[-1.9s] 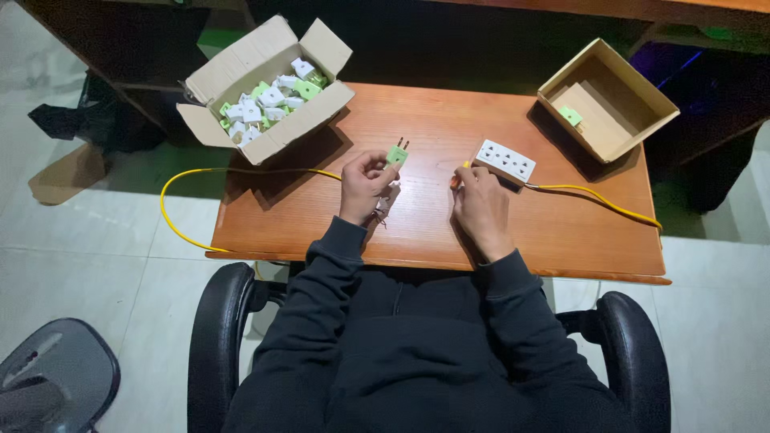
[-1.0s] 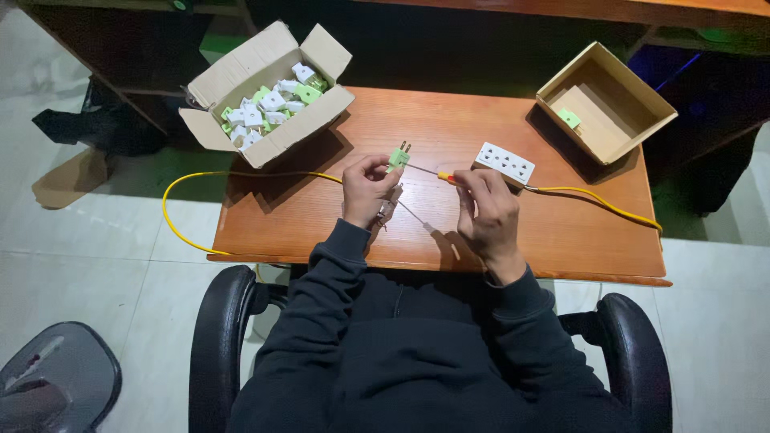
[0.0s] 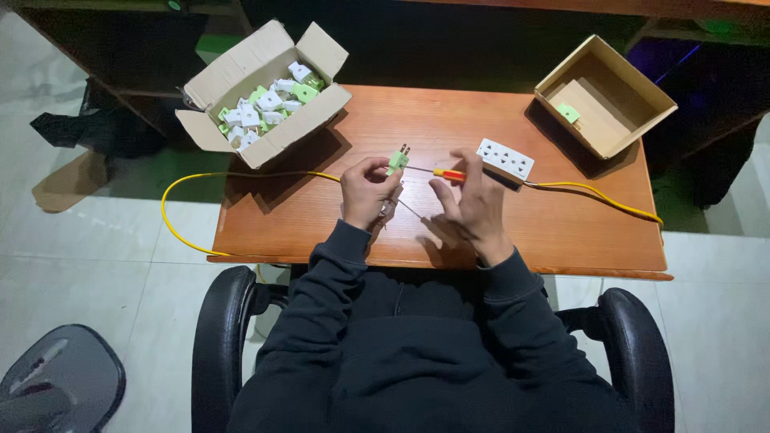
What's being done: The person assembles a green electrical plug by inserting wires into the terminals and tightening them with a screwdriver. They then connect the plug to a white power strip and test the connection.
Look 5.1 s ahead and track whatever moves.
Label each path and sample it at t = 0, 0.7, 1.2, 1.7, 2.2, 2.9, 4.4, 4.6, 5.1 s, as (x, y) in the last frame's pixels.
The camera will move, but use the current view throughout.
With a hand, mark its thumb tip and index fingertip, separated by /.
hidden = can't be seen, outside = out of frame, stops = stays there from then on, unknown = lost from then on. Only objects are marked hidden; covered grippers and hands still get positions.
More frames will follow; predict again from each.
green two-pin plug: (397, 160) (398, 159) (395, 158) (394, 157) (395, 159) (393, 156) (397, 156) (404, 164) (434, 168)
left hand: (401, 174)/(391, 162) (401, 173)/(391, 160) (398, 172)/(388, 159) (396, 171)/(387, 159) (398, 173)/(389, 160) (395, 171)/(387, 158) (395, 167)/(391, 153) (398, 172)/(395, 154) (420, 186)/(417, 164)
right hand: (430, 178)/(453, 157) (431, 181)/(458, 171) (428, 180)/(455, 180) (433, 180)/(459, 182) (435, 181)/(457, 186) (433, 184)/(447, 186) (436, 181)/(452, 178) (435, 179)/(445, 169) (438, 175)/(436, 159)

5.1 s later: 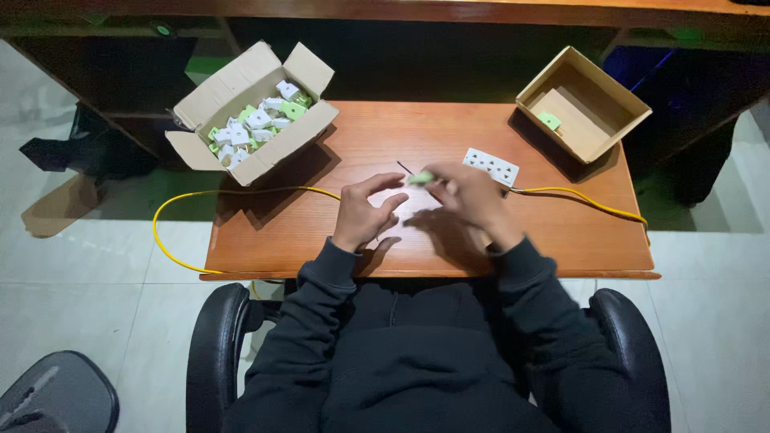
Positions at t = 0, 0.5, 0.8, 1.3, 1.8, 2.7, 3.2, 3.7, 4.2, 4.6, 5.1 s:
green two-pin plug: (421, 178) (574, 110) hidden hidden hidden (571, 143) stops
green two-pin plug: (292, 109) (292, 109) (292, 109) (292, 109) (292, 109) hidden hidden (383, 152) (382, 170) (384, 173) (389, 171)
red and yellow screwdriver: (407, 168) (407, 168) (407, 168) (407, 168) (407, 168) (407, 168) (407, 168) (407, 168) (407, 168) (427, 188) (422, 197)
left hand: (408, 196)/(405, 175) (358, 187)/(357, 175) (352, 188)/(352, 176) (352, 189)/(350, 177) (353, 194)/(354, 180) (282, 113)/(298, 97) (284, 111)/(294, 100) (386, 164)/(387, 134) (386, 178)/(382, 149) (385, 185)/(379, 152) (394, 182)/(388, 172)
right hand: (426, 185)/(423, 169) (586, 116)/(590, 114) (579, 132)/(584, 126) (585, 124)/(586, 123) (498, 142)/(494, 132) (412, 201)/(406, 188) (411, 201)/(407, 189) (414, 203)/(410, 190) (415, 200)/(412, 189) (427, 194)/(430, 186) (435, 190)/(434, 187)

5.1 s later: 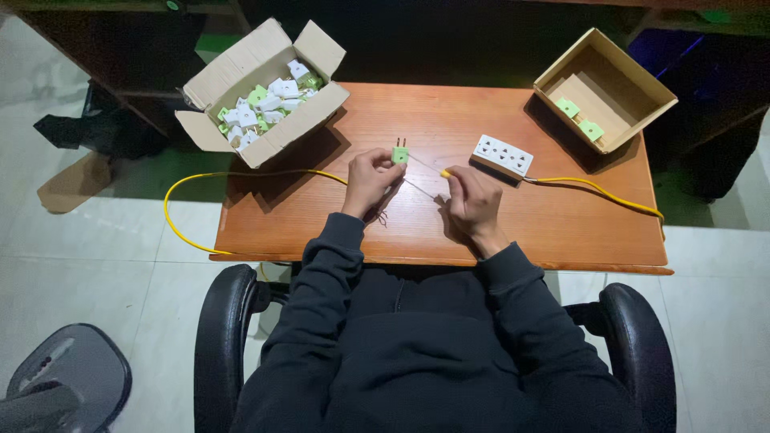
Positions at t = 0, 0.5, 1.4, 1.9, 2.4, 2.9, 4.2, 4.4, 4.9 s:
red and yellow screwdriver: (443, 173) (441, 179) (452, 178) (451, 177) (452, 178) (454, 178) (454, 181) (454, 179) (466, 169)
right hand: (447, 175)/(445, 172) (441, 179)/(443, 169) (450, 172)/(447, 163) (445, 181)/(456, 159) (453, 172)/(448, 167) (442, 181)/(454, 159) (446, 179)/(450, 161) (450, 176)/(452, 159) (460, 167)/(461, 163)

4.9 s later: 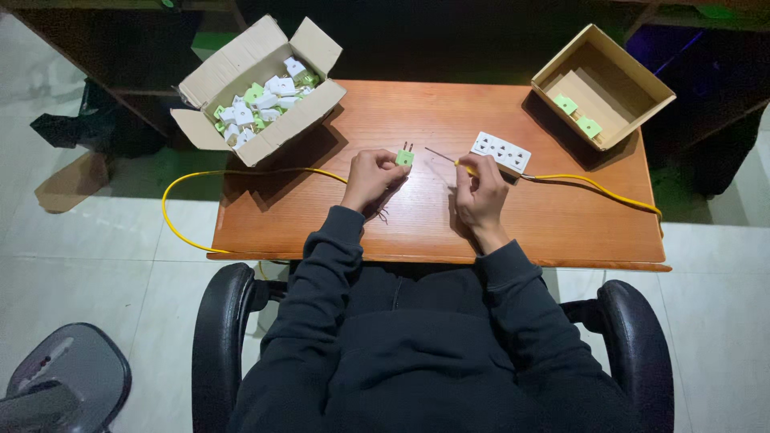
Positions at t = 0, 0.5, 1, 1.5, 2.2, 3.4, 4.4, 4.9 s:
green two-pin plug: (404, 158) (407, 158) (409, 164) (405, 165) (400, 163) (409, 168) (403, 182) (403, 182)
red and yellow screwdriver: (460, 165) (435, 164) (439, 167) (444, 171) stops
left hand: (406, 170)/(402, 162) (411, 170)/(407, 160) (408, 163)/(412, 156) (406, 166)/(420, 161) (399, 164)/(413, 158) (404, 164)/(410, 156) (401, 161)/(403, 152) (402, 160)/(404, 151)
right hand: (458, 164)/(459, 160) (425, 178)/(434, 158) (403, 181)/(414, 156) (401, 182)/(408, 156) (415, 192)/(425, 171) (423, 162)/(421, 162) (415, 166)/(414, 159) (451, 179)/(456, 173)

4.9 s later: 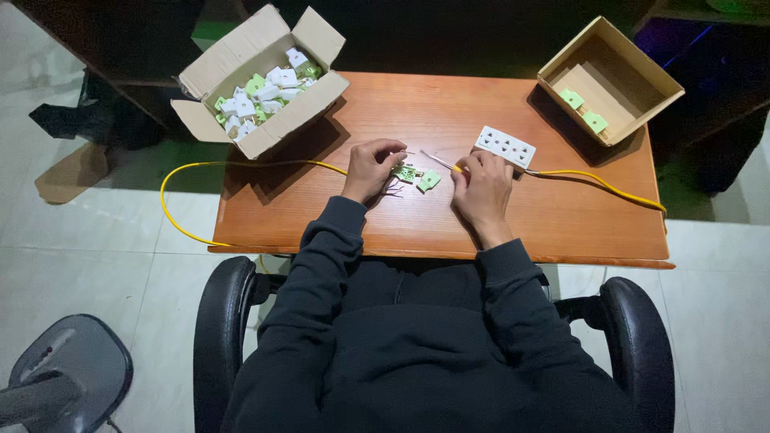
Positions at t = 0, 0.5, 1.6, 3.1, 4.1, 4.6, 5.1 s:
small metal plug pin: (408, 152) (406, 152) (409, 160) (410, 162) (413, 156) (418, 168) (415, 178)
left hand: (404, 154)/(406, 144) (406, 158)/(406, 148) (409, 165)/(413, 155) (410, 168)/(413, 158) (413, 163)/(413, 152) (401, 161)/(399, 141) (391, 198)/(393, 196)
right hand: (454, 174)/(459, 168) (446, 162)/(447, 160) (455, 157)/(457, 145) (452, 158)/(460, 141) (433, 159)/(434, 147) (426, 168)/(422, 165) (418, 192)/(412, 186)

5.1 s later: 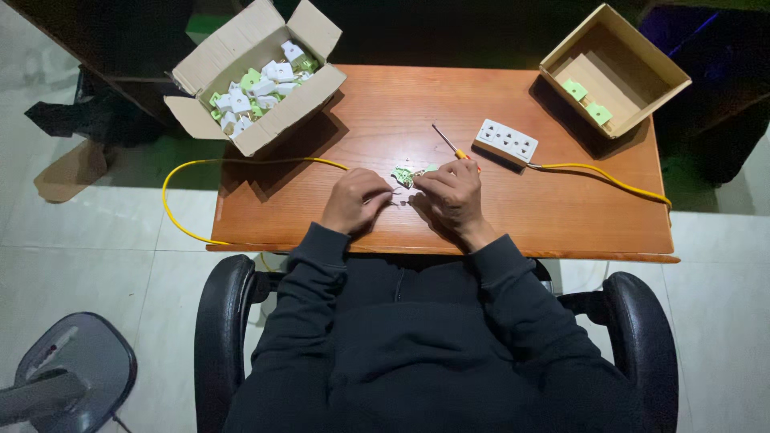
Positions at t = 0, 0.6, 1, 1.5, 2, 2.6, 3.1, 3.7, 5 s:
red and yellow screwdriver: (458, 153) (458, 153) (458, 153) (458, 153) (458, 153) (458, 153) (458, 153) (458, 153) (445, 168)
left hand: (391, 194)/(393, 192) (407, 186)/(407, 180) (407, 192)/(406, 184) (414, 193)/(412, 187) (415, 195)/(413, 187) (419, 183)/(420, 174) stops
right hand: (418, 188)/(412, 182) (422, 186)/(420, 179) (418, 187)/(419, 181) (414, 190)/(415, 182) (413, 192)/(415, 183) (416, 181)/(420, 178) (425, 176)/(422, 177) (419, 179)/(419, 180) (466, 160)/(451, 165)

